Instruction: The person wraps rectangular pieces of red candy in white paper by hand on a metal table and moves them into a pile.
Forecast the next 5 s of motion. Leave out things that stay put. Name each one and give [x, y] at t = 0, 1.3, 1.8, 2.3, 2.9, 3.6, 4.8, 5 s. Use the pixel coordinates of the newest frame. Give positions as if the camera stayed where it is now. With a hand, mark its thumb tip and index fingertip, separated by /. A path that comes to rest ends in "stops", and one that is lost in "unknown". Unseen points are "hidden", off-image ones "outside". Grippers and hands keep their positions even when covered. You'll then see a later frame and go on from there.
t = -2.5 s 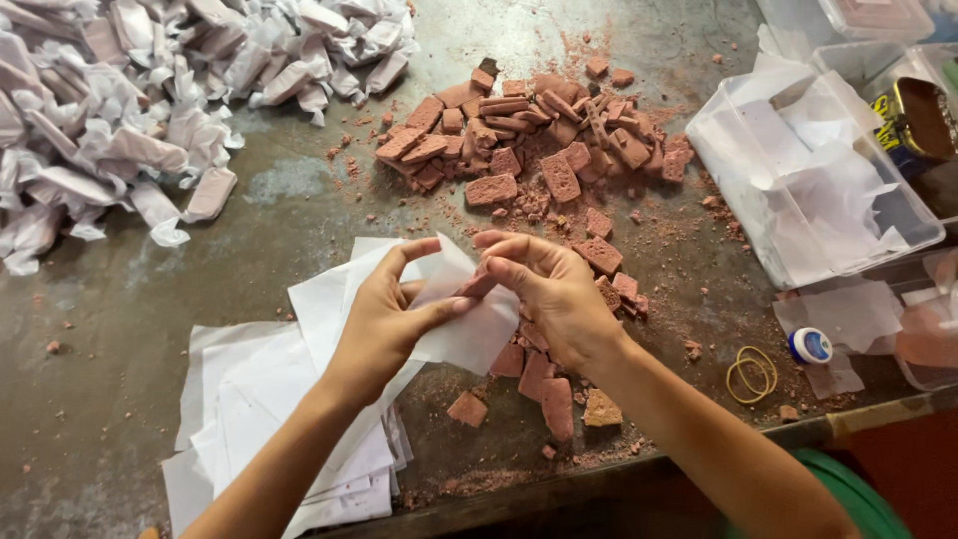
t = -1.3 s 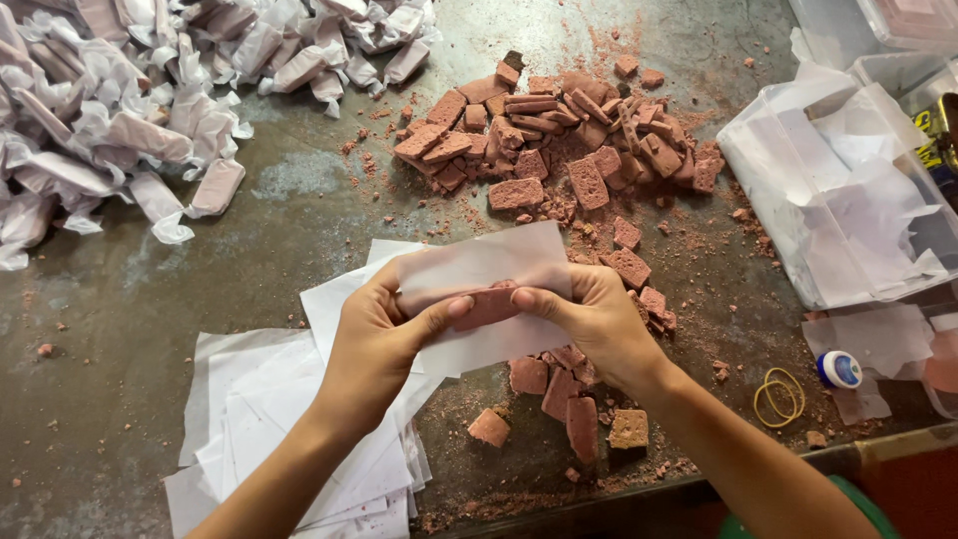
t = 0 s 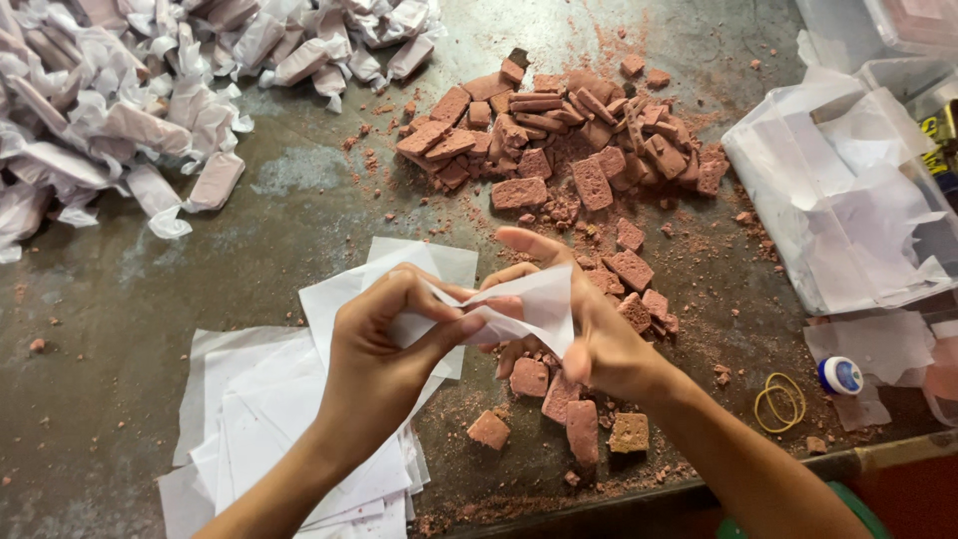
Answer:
red rectangular candy: [488, 307] [524, 333] hidden hidden hidden hidden hidden hidden
white wrapping paper sheet: [506, 308] [524, 333] hidden hidden hidden hidden hidden hidden
red rectangular candy: [518, 193] [518, 193] [521, 210] [519, 268] [489, 290] [489, 294] [494, 298] [498, 308]
white wrapping paper sheet: [419, 281] [419, 281] [409, 308] [411, 248] [460, 300] [483, 290] [486, 289] [496, 303]
left hand: [478, 318]/[449, 331] [498, 369]/[501, 372] [394, 313]/[330, 283] [402, 285]/[386, 280] [465, 296]/[447, 256] [473, 304]/[451, 238] [470, 305]/[446, 237] [475, 310]/[454, 247]
right hand: [583, 369]/[499, 235] [522, 299]/[551, 295] [550, 232]/[526, 199] [525, 272]/[517, 252] [507, 307]/[521, 294] [507, 316]/[499, 287] [529, 295]/[538, 278] [530, 299]/[524, 292]

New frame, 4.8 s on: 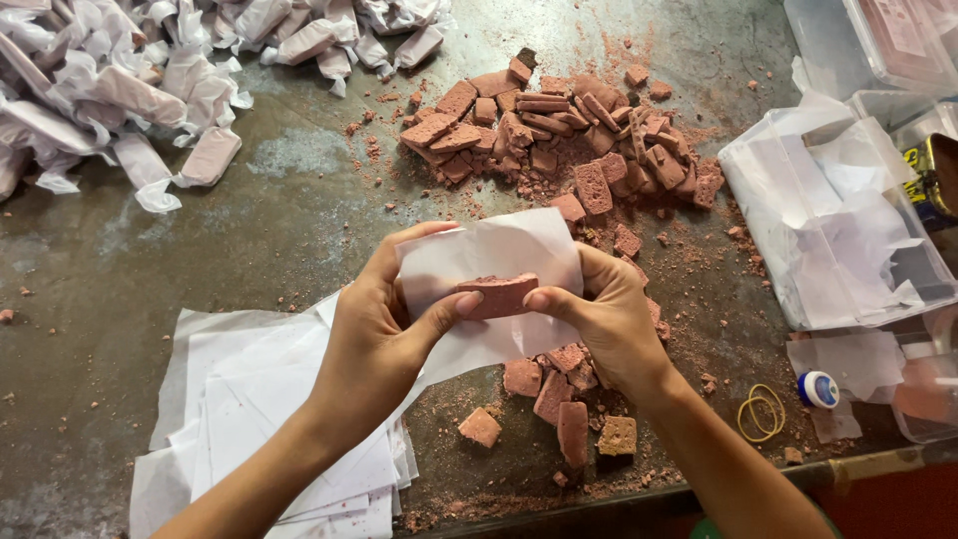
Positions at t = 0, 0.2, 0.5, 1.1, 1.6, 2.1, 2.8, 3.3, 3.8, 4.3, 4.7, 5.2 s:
red rectangular candy: [495, 296] [499, 307] [499, 304] [482, 293] [510, 303] [518, 297] hidden hidden hidden hidden hidden hidden
white wrapping paper sheet: [488, 287] [498, 302] [497, 298] [491, 284] [511, 304] [517, 297] hidden hidden hidden hidden hidden hidden
red rectangular candy: [593, 187] [593, 187] [593, 187] [593, 187] [593, 187] [593, 187] [593, 187] [604, 178] [531, 252] [494, 306] [495, 315] [504, 304]
white wrapping paper sheet: hidden hidden hidden hidden [411, 292] [411, 292] [411, 292] [433, 298] [417, 297] [482, 303] [434, 298] [423, 286]
left hand: [473, 302]/[452, 233] [478, 308]/[460, 243] [475, 307]/[452, 231] [461, 288]/[425, 313] [511, 357]/[504, 298] [466, 321]/[491, 311] [404, 305]/[363, 245] [368, 260]/[365, 267] [388, 242]/[370, 253] [480, 309]/[456, 249] [387, 233]/[369, 264] [361, 237]/[372, 194]
right hand: [529, 296]/[537, 279] [529, 300]/[523, 293] [517, 329]/[499, 301] [597, 335]/[513, 230] [532, 309]/[537, 296] [565, 266]/[570, 278] [592, 244]/[560, 234] [615, 203]/[623, 180] [562, 248]/[557, 239] [519, 288]/[505, 278] [507, 302]/[501, 292] [514, 294]/[513, 283]

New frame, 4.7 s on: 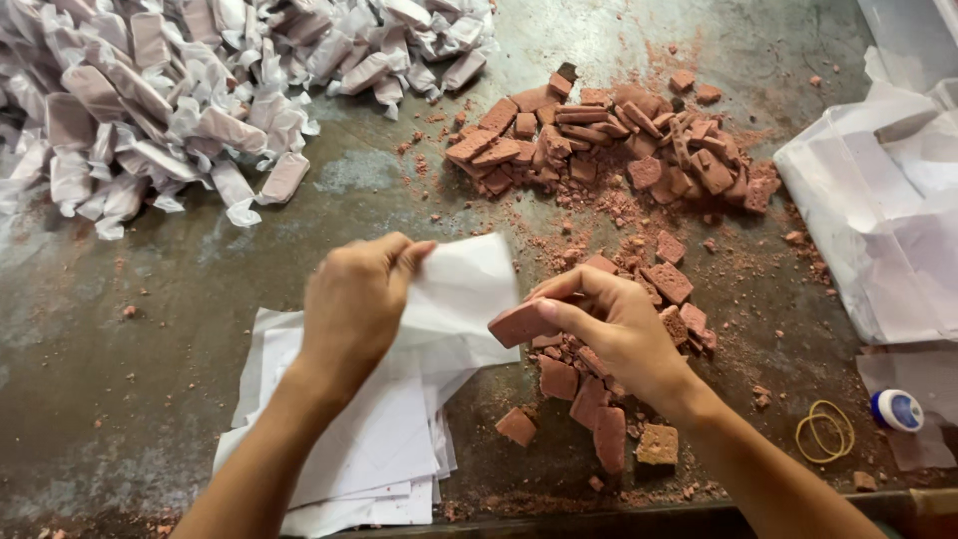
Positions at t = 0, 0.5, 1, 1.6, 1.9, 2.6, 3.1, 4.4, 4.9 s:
red rectangular candy: [524, 322] [532, 311] [534, 308] [538, 304] [510, 316] [514, 305] [528, 312] [549, 293] [534, 300]
white wrapping paper sheet: [454, 302] [447, 292] [437, 303] [452, 257] [482, 307] [504, 296] [516, 299] [537, 285] [529, 295]
left hand: [429, 246]/[414, 275] [408, 250]/[417, 211] [432, 261]/[420, 263] [428, 246]/[409, 263] [461, 283]/[438, 281] [508, 316]/[480, 242] [509, 317]/[498, 242] [479, 305]/[458, 204] [521, 329]/[503, 238]
right hand: [540, 311]/[534, 301] [546, 303]/[546, 292] [551, 300]/[548, 292] [554, 298]/[551, 290] [540, 302]/[531, 294] [535, 324]/[527, 283] [552, 304]/[544, 288] [579, 292]/[569, 274] [565, 308]/[554, 274]

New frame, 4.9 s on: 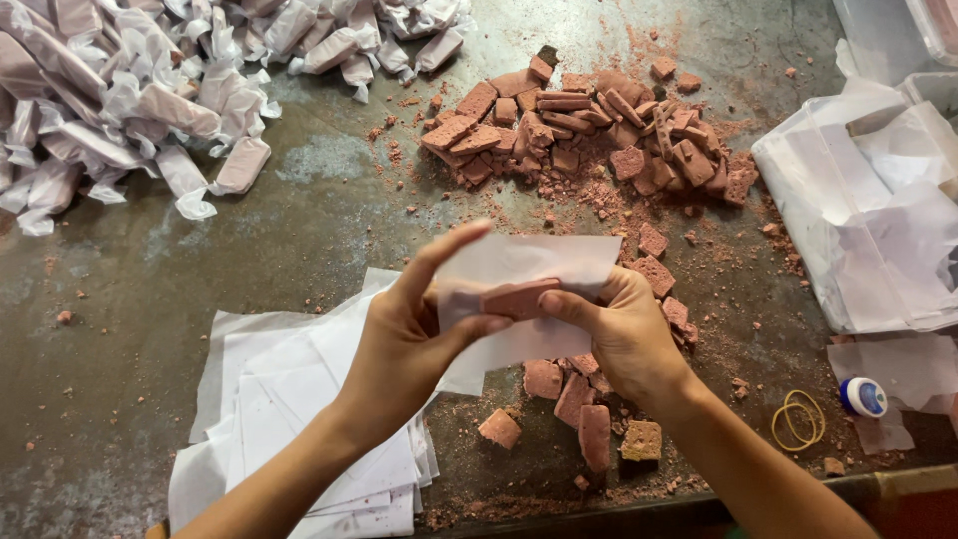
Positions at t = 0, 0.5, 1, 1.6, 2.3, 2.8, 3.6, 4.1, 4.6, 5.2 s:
red rectangular candy: [521, 298] [525, 291] [507, 300] [510, 311] [534, 297] [543, 344] hidden hidden hidden hidden
white wrapping paper sheet: [524, 299] [525, 288] [504, 296] [509, 304] [534, 297] [543, 344] hidden hidden hidden hidden
red rectangular candy: [693, 163] [693, 163] [693, 163] [693, 163] [693, 163] [693, 163] [704, 163] [505, 291] [505, 304] [513, 310]
white wrapping paper sheet: hidden hidden hidden hidden [408, 300] [408, 300] [408, 278] [485, 277] [494, 294] [502, 306]
left hand: [506, 326]/[486, 230] [477, 304]/[445, 204] [500, 316]/[480, 316] [505, 321]/[487, 231] [499, 335]/[508, 273] [519, 384]/[502, 393] [379, 264]/[384, 246] [425, 253]/[422, 208] [495, 318]/[481, 237] [505, 325]/[491, 252]
right hand: [549, 303]/[536, 266] [553, 298]/[543, 273] [522, 324]/[511, 292] [528, 331]/[548, 216] [574, 274]/[580, 278] [542, 310]/[568, 297] [700, 181]/[723, 158] [525, 303]/[534, 287] [531, 311]/[564, 315] [536, 327]/[528, 310]

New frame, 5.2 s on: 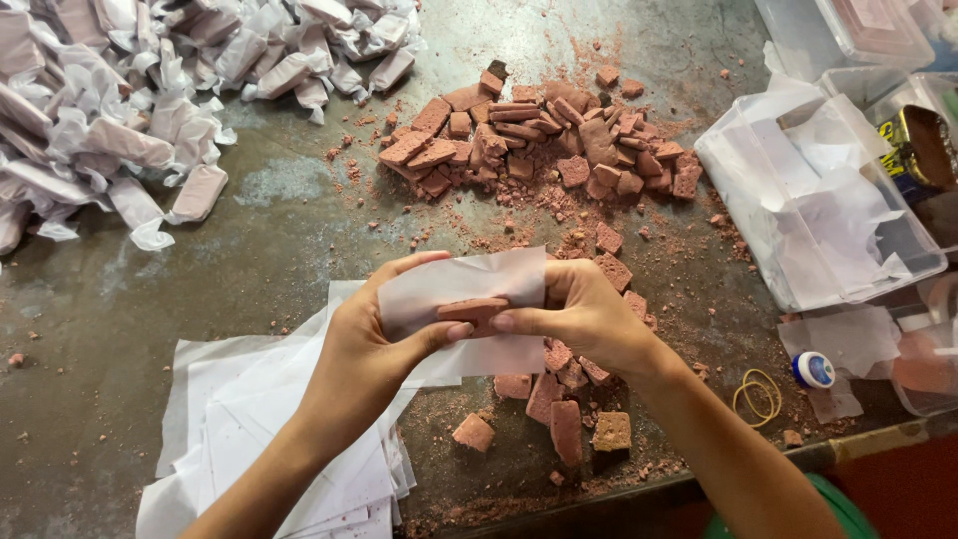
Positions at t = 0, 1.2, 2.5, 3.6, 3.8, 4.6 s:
red rectangular candy: [473, 314] [472, 301] [524, 309] [525, 322] [507, 312] [534, 326]
white wrapping paper sheet: [464, 311] [479, 301] [515, 306] [529, 318] [509, 304] [534, 325]
left hand: [466, 330]/[449, 261] [467, 315]/[419, 307] [501, 323]/[483, 264] [527, 347]/[509, 347] [495, 319]/[467, 333] [526, 362]/[528, 327]
right hand: [498, 329]/[490, 314] [487, 328]/[489, 298] [547, 316]/[569, 324] [539, 338]/[520, 315] [575, 421]/[570, 308] [547, 328]/[540, 310]

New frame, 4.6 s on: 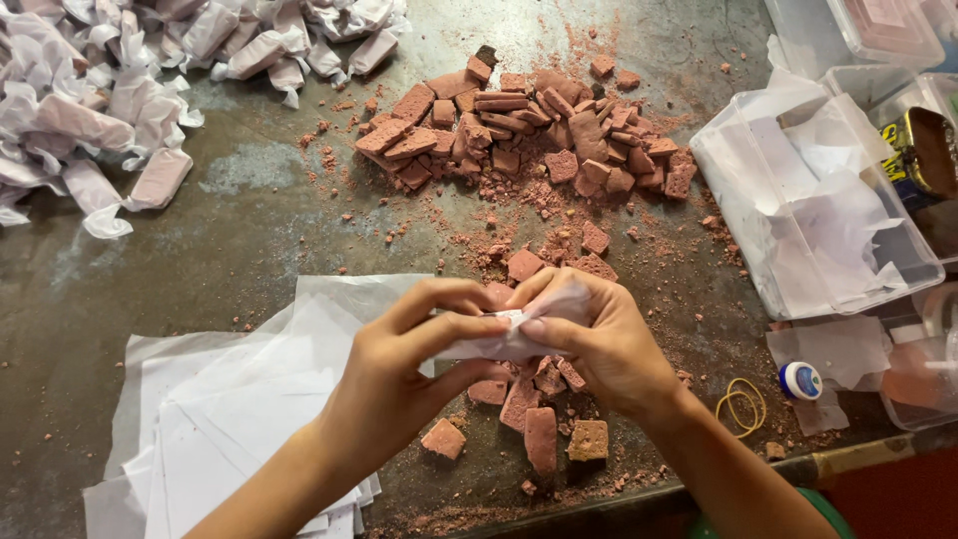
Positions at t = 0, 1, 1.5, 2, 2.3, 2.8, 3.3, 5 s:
red rectangular candy: [587, 135] [587, 135] [587, 135] [585, 142] [516, 236] [457, 313] [465, 301] [515, 286]
white wrapping paper sheet: [352, 302] [352, 302] [383, 322] [384, 270] [416, 290] [421, 304] [455, 290] [498, 278]
left hand: [501, 366]/[503, 329] [469, 343]/[483, 349] [334, 295]/[305, 292] [359, 247]/[360, 245] [397, 259]/[385, 264] [438, 304]/[425, 241] [438, 298]/[417, 229] outside
right hand: [525, 330]/[520, 310] [527, 282]/[535, 278] [635, 215]/[599, 221] [578, 163]/[597, 149] [539, 263]/[539, 249] [485, 327]/[482, 231] [494, 316]/[496, 296] [532, 293]/[524, 263]

